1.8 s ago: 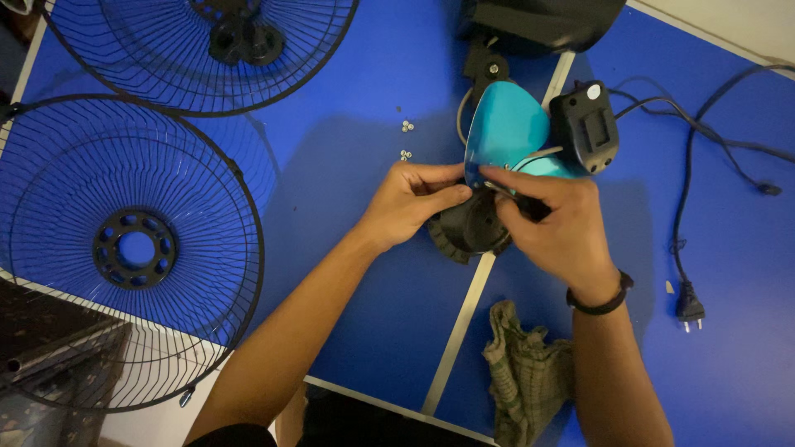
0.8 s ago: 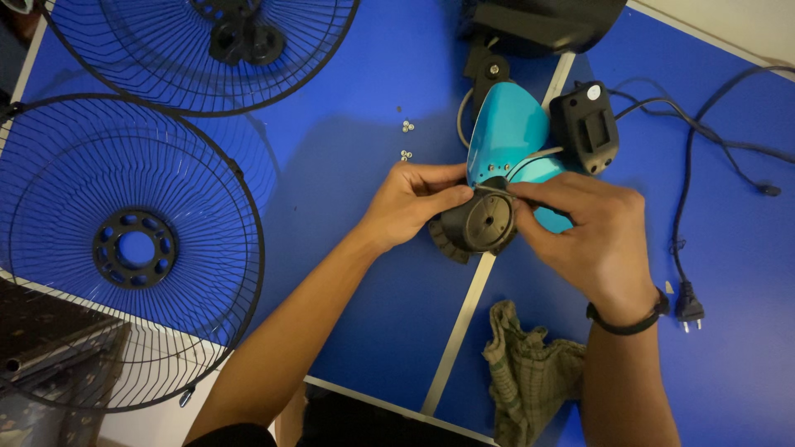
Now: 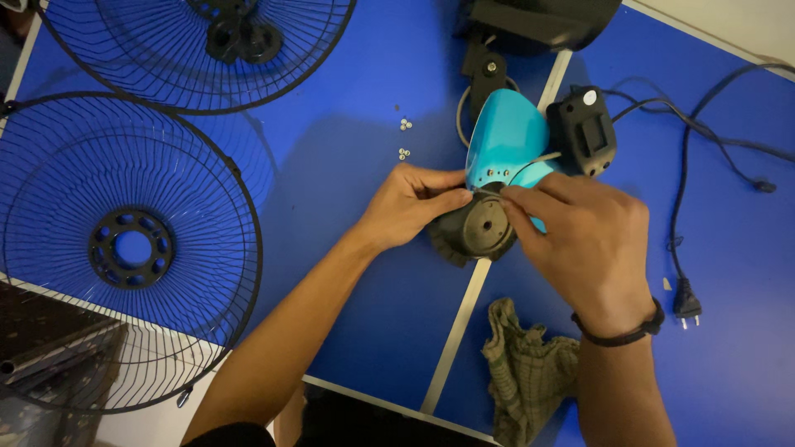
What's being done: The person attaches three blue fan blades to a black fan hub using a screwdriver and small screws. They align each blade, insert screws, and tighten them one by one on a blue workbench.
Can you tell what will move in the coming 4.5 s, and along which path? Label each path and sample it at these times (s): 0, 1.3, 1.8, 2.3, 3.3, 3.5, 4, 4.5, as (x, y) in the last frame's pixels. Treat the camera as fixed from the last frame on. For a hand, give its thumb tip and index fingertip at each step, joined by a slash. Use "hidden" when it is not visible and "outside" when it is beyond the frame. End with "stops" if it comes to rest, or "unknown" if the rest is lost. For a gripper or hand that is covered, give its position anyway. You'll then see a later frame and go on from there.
black-handled screwdriver: (509, 200) (514, 194) (522, 198) (505, 190) (502, 184) (515, 189) (516, 189) (509, 180)
left hand: (466, 194)/(478, 172) (463, 191)/(477, 170) (468, 190)/(481, 172) (460, 186)/(471, 167) (459, 180)/(472, 162) (462, 182)/(474, 162) (460, 183)/(472, 168) (457, 177)/(470, 157)
right hand: (506, 201)/(507, 191) (491, 195)/(494, 183) (502, 200)/(510, 187) (501, 206)/(496, 186) (504, 205)/(494, 185) (497, 194)/(496, 182) (503, 195)/(500, 176) (489, 182)/(491, 176)

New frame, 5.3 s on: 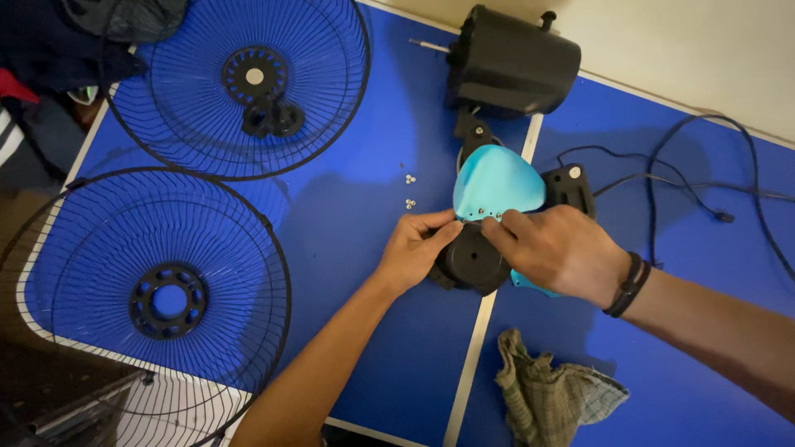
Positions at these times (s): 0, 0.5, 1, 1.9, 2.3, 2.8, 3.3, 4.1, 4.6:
black fan hub: (472, 258) (473, 257) (471, 257) (470, 254) (468, 254) (473, 244) (465, 243) (465, 250) (464, 240)
blue fan blade: (496, 183) (492, 182) (495, 181) (491, 177) (493, 180) (497, 170) (482, 170) (486, 178) (484, 177)
black-handled screwdriver: (497, 222) (501, 218) (493, 221) (495, 217) (500, 229) (510, 216) (523, 231) (505, 240) (521, 223)
left hand: (458, 224)/(469, 213) (460, 227)/(469, 210) (459, 224)/(469, 208) (457, 221)/(467, 205) (459, 226)/(465, 213) (458, 221)/(463, 202) (450, 211)/(455, 206) (464, 226)/(461, 217) (464, 224)/(455, 211)
right hand: (516, 246)/(489, 220) (490, 219)/(494, 219) (509, 239)/(489, 218) (504, 237)/(493, 220) (487, 237)/(492, 229) (493, 222)/(500, 219) (503, 226)/(504, 207) (489, 228)/(493, 217) (502, 223)/(500, 222)

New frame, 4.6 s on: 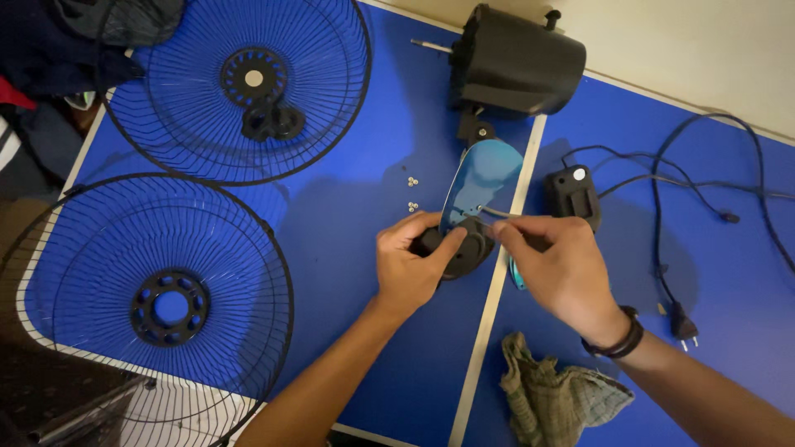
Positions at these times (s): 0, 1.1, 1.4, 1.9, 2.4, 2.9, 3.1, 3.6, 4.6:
black fan hub: (461, 247) (415, 208) (412, 221) (449, 238) (467, 226) (436, 269) (401, 289) (383, 286) (403, 280)
blue fan blade: (481, 183) (385, 128) (399, 127) (437, 154) (405, 161) (361, 215) (331, 248) (322, 244) (324, 245)
blue fan blade: (518, 271) (518, 271) (518, 271) (576, 291) (631, 306) (602, 267) (501, 266) (454, 275) (445, 254)
black-handled screwdriver: (519, 228) (561, 242) (585, 265) (597, 276) (660, 270) (620, 220) (540, 214) (509, 230) (488, 229)
left hand: (461, 230)/(452, 217) (362, 181)/(391, 175) (369, 180)/(398, 174) (428, 206)/(434, 191) (429, 206)/(433, 190) (402, 255)/(392, 233) (377, 279)/(372, 267) (381, 358)/(309, 304) (426, 283)/(398, 218)
right hand: (499, 228)/(499, 228) (540, 235)/(554, 248) (543, 269)/(591, 243) (553, 288)/(594, 262) (621, 281)/(631, 279) (589, 220)/(582, 208) (522, 227)/(514, 216) (484, 237)/(475, 220) (472, 231)/(477, 209)

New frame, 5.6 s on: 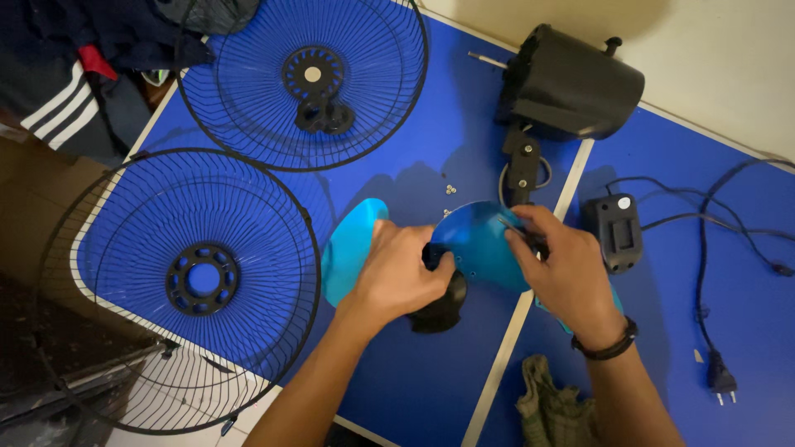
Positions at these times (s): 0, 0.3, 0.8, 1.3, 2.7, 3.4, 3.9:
black fan hub: (436, 296) (455, 264) (428, 213) (452, 216) (516, 289) (512, 295) (509, 295)
blue fan blade: (352, 248) (349, 228) (384, 272) (409, 282) (484, 348) (477, 350) (473, 351)
blue fan blade: (479, 245) (503, 182) (419, 103) (415, 121) (498, 222) (504, 227) (501, 228)
black-handled screwdriver: (533, 240) (511, 231) (479, 219) hidden (565, 264) (551, 272) (545, 270)
left hand: (447, 257)/(444, 256) (461, 215)/(437, 201) (403, 152)/(398, 128) (410, 176)/(417, 177) (504, 261)/(504, 254) (504, 266)/(498, 260) (502, 264)/(498, 262)
right hand: (507, 236)/(514, 209) (601, 186)/(587, 185) (460, 224)/(462, 205) (475, 230)/(478, 219) (538, 252)/(543, 237) (526, 261)/(528, 243) (527, 261)/(528, 243)

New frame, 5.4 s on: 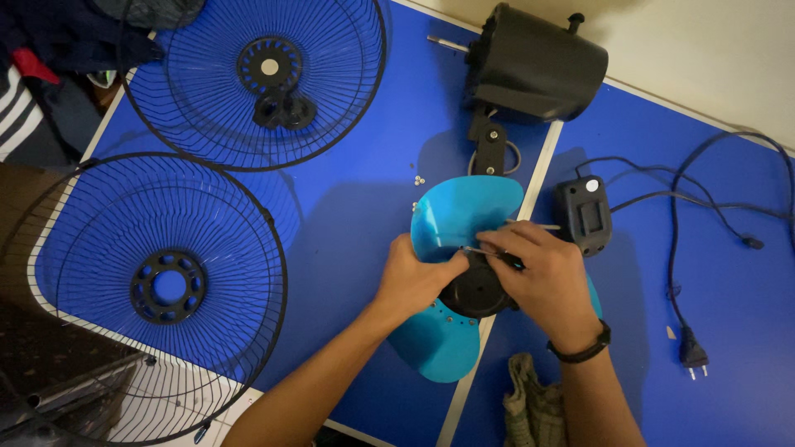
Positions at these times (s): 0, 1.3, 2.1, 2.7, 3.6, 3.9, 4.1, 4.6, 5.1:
black fan hub: (476, 286) (475, 264) (475, 264) (478, 260) (458, 256) (459, 263) (460, 271) (469, 262) (475, 270)
blue fan blade: (437, 344) (447, 331) (446, 331) (447, 324) (353, 312) (353, 316) (350, 316) (355, 316) (359, 306)
blue fan blade: (462, 216) (440, 208) (442, 207) (445, 206) (482, 238) (492, 235) (496, 245) (505, 228) (522, 245)
black-handled screwdriver: (502, 257) (510, 268) (512, 269) (514, 269) (522, 257) (530, 275) (514, 258) (535, 268) (522, 266)
left hand: (464, 253)/(464, 250) (454, 247)/(453, 242) (454, 246)/(455, 242) (455, 244)/(453, 240) (464, 252)/(470, 219) (472, 258)/(475, 217) (474, 270)/(480, 226) (483, 261)/(485, 222) (489, 267)/(502, 229)
right hand: (485, 249)/(486, 231) (495, 261)/(498, 238) (497, 265)/(501, 242) (498, 264)/(508, 242) (512, 259)/(517, 253) (509, 252)/(517, 246) (518, 250)/(501, 264) (519, 250)/(534, 243) (524, 248)/(499, 265)

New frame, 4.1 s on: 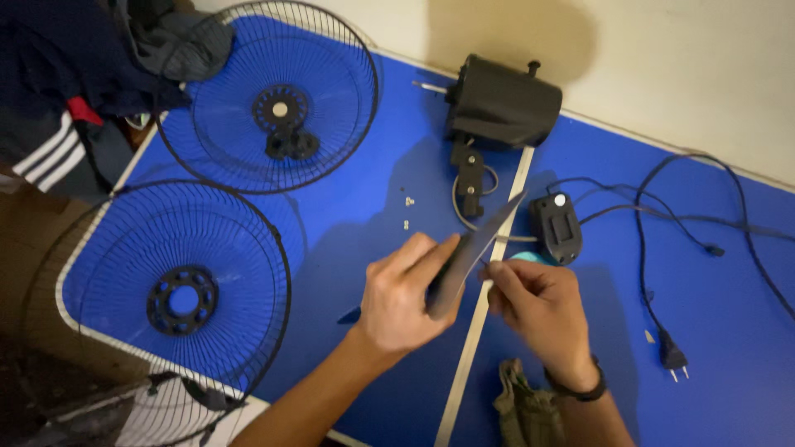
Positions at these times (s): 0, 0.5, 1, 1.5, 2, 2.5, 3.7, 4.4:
black fan hub: (442, 276) (450, 268) (454, 273) (452, 279) (448, 273) (446, 275) (416, 282) (421, 340)
blue fan blade: (350, 317) (354, 317) (358, 307) (357, 325) (350, 319) (349, 334) (328, 353) (359, 376)
blue fan blade: (471, 252) (477, 238) (491, 250) (484, 254) (470, 257) (475, 254) (436, 257) (434, 270)
black-handled screwdriver: (494, 273) (509, 275) (500, 278) (514, 287) (496, 280) (508, 283) (473, 278) (536, 218)
left hand: (455, 276)/(456, 236) (462, 268)/(460, 233) (467, 272)/(473, 237) (467, 277)/(466, 244) (459, 271)/(461, 239) (452, 289)/(449, 242) (424, 284)/(419, 255) (419, 302)/(419, 288)
right hand: (496, 265)/(484, 280) (494, 261)/(506, 254) (501, 262)/(482, 280) (491, 267)/(502, 264) (485, 267)/(486, 267) (483, 267)/(493, 252) (446, 268)/(450, 259) (509, 205)/(511, 226)

